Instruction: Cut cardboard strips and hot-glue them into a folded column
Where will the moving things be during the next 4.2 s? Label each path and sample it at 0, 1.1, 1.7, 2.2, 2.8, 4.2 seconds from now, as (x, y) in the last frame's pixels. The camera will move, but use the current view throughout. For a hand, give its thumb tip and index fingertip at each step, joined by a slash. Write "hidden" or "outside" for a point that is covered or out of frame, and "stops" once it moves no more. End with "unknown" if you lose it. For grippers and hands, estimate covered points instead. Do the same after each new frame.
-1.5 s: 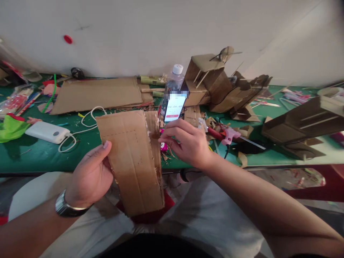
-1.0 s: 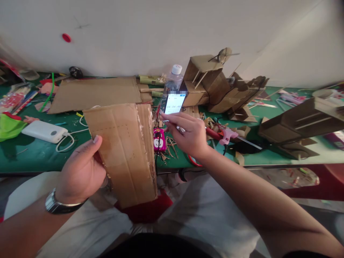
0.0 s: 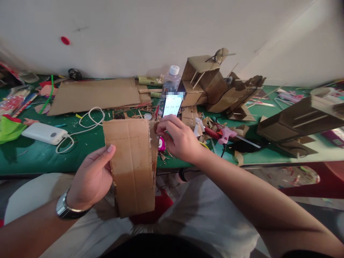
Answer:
stack of brown cardboard strips: (132, 166) (129, 164) (129, 165) (124, 157) (127, 163) (128, 164)
left hand: (117, 144)/(121, 143) (114, 145)/(118, 142) (113, 141)/(117, 139) (105, 136)/(110, 130) (111, 142)/(116, 139) (112, 139)/(117, 137)
right hand: (165, 132)/(159, 135) (162, 131)/(154, 131) (162, 134)/(156, 138) (158, 131)/(156, 129) (159, 130)/(153, 133) (160, 134)/(154, 139)

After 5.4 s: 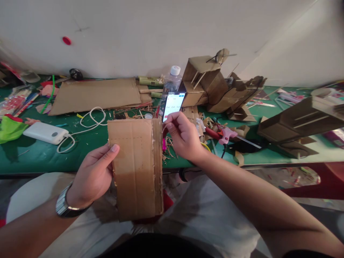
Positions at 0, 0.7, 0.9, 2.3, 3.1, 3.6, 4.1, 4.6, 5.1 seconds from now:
stack of brown cardboard strips: (136, 169) (138, 179) (137, 176) (133, 183) (130, 176) (129, 171) (125, 166) (126, 163) (128, 167)
thin wooden stick: (164, 124) (173, 119) (162, 120) (161, 129) (160, 129) (159, 129) (168, 121) (166, 129) (154, 135)
left hand: (121, 145)/(126, 141) (127, 151)/(132, 147) (123, 148)/(128, 145) (125, 145)/(127, 146) (122, 144)/(126, 141) (113, 137)/(116, 136) (107, 134)/(110, 134) (107, 134)/(110, 133) (109, 140)/(112, 133)
right hand: (168, 123)/(168, 126) (176, 109)/(178, 113) (164, 122)/(162, 120) (168, 133)/(165, 138) (168, 129)/(165, 133) (159, 131)/(161, 134) (168, 122)/(171, 123) (163, 131)/(164, 130) (158, 136)/(155, 137)

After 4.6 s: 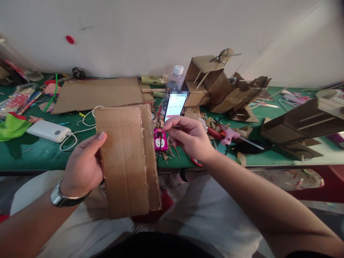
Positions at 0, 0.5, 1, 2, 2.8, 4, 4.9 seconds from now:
stack of brown cardboard strips: (127, 161) (129, 165) (132, 167) (130, 164) (130, 164) (126, 159) (128, 158)
thin wooden stick: (168, 128) (156, 134) (160, 130) (156, 135) (156, 137) hidden hidden
left hand: (108, 132)/(112, 131) (110, 138)/(114, 131) (114, 141)/(117, 133) (114, 145)/(120, 143) (115, 145)/(121, 142) (107, 137)/(111, 130) (111, 137)/(115, 129)
right hand: (165, 130)/(166, 129) (159, 135)/(157, 136) (163, 133)/(162, 135) (159, 135)/(162, 144) (158, 135)/(163, 146) (154, 139)/(157, 148) (154, 147)/(153, 150)

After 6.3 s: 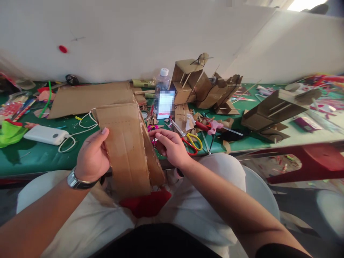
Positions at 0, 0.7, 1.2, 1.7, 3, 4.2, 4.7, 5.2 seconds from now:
stack of brown cardboard strips: (126, 150) (121, 145) (115, 140) (116, 140) (123, 150) (124, 153) (109, 139) (109, 137)
thin wooden stick: (154, 134) (150, 138) (148, 140) (145, 149) (145, 151) hidden hidden (149, 147)
left hand: (108, 127)/(112, 128) (105, 127)/(109, 126) (99, 130)/(102, 130) (97, 126)/(103, 125) (103, 127)/(108, 120) (104, 127)/(110, 121) (88, 122)/(92, 111) (89, 124)/(89, 106)
right hand: (153, 134)/(147, 135) (146, 142)/(148, 143) (149, 140)/(147, 140) (146, 151)/(148, 148) (143, 152)/(149, 150) (143, 156)/(157, 157) (145, 155)/(156, 156) (150, 148)/(157, 156)

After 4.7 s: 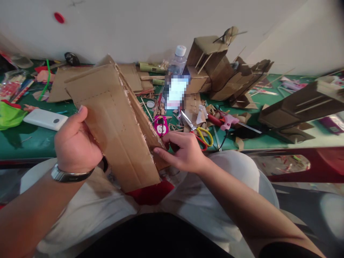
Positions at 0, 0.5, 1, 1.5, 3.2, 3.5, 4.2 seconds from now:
stack of brown cardboard strips: (114, 129) (113, 127) (112, 125) (113, 126) (118, 131) (110, 121) (113, 124)
thin wooden stick: hidden (159, 141) (160, 138) (160, 136) (174, 139) (196, 121) (165, 133)
left hand: (89, 108)/(93, 94) (91, 111)/(89, 88) (89, 110)/(91, 92) (94, 111)/(95, 112) (95, 105)/(97, 106) (87, 99)/(88, 99) (88, 99)/(90, 101)
right hand: (154, 151)/(166, 152) (160, 142)/(167, 152) (158, 141)/(161, 143) (161, 137)/(161, 143) (179, 123)/(175, 139) (199, 117)/(193, 131) (164, 133)/(163, 136)

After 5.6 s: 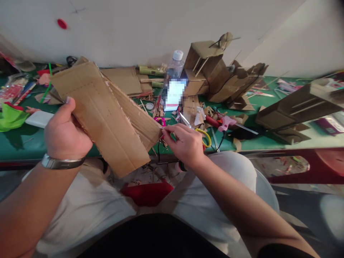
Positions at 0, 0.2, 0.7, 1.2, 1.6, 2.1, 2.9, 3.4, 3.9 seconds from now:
stack of brown cardboard strips: (104, 119) (104, 120) (112, 125) (122, 137) (127, 142) (127, 142) (125, 148) (122, 148) (122, 151)
thin wooden stick: (162, 129) (167, 124) (183, 118) (172, 123) (159, 140) (162, 136) stops
left hand: (78, 98)/(78, 90) (76, 100)/(78, 91) (85, 101)/(86, 100) (103, 111)/(105, 114) (111, 115)/(114, 114) (114, 116)/(115, 116) (116, 117)/(115, 125) (117, 118)/(116, 125) (117, 117)/(121, 118)
right hand: (166, 130)/(161, 130) (171, 126)/(168, 127) (184, 113)/(188, 123) (171, 122)/(171, 120) (155, 140)/(158, 138) (160, 136)/(162, 142) (160, 136)/(162, 141) (160, 133)/(162, 136) (159, 134)/(160, 137)

